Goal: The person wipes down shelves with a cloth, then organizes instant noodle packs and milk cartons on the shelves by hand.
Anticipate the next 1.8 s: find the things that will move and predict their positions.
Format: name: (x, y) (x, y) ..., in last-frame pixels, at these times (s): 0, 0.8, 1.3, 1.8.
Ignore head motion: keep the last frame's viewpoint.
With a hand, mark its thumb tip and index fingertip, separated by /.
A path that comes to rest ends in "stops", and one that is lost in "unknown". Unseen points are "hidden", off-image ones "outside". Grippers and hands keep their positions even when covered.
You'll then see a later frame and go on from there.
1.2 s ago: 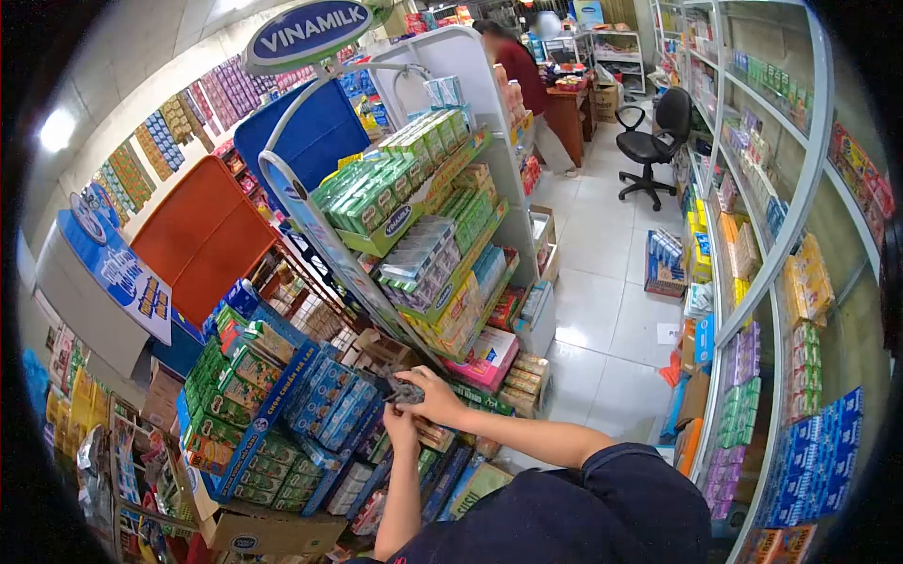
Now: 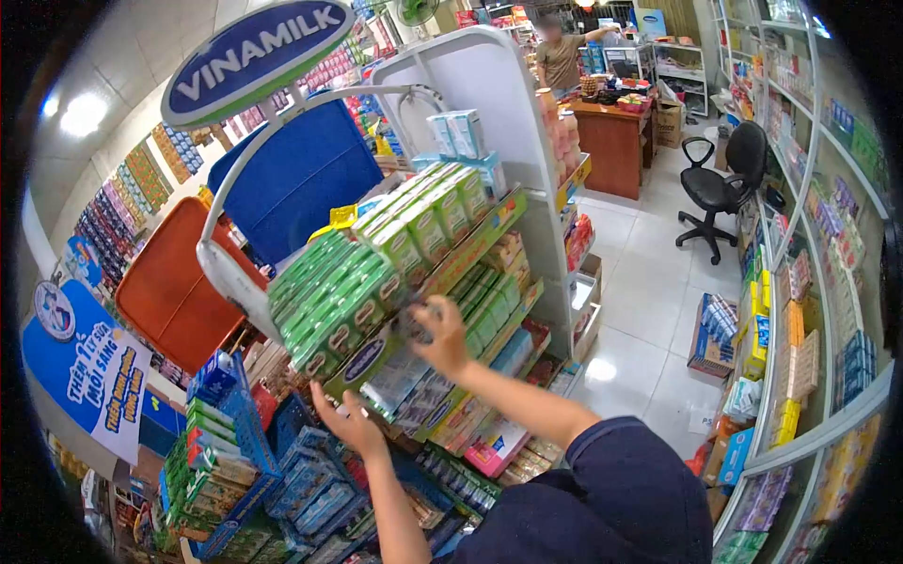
gray cleaning cloth: (416, 321) (454, 278) (450, 295) (506, 243)
right hand: (412, 338)/(414, 311) (454, 298)/(453, 270) (448, 312)/(452, 278) (497, 250)/(510, 227)

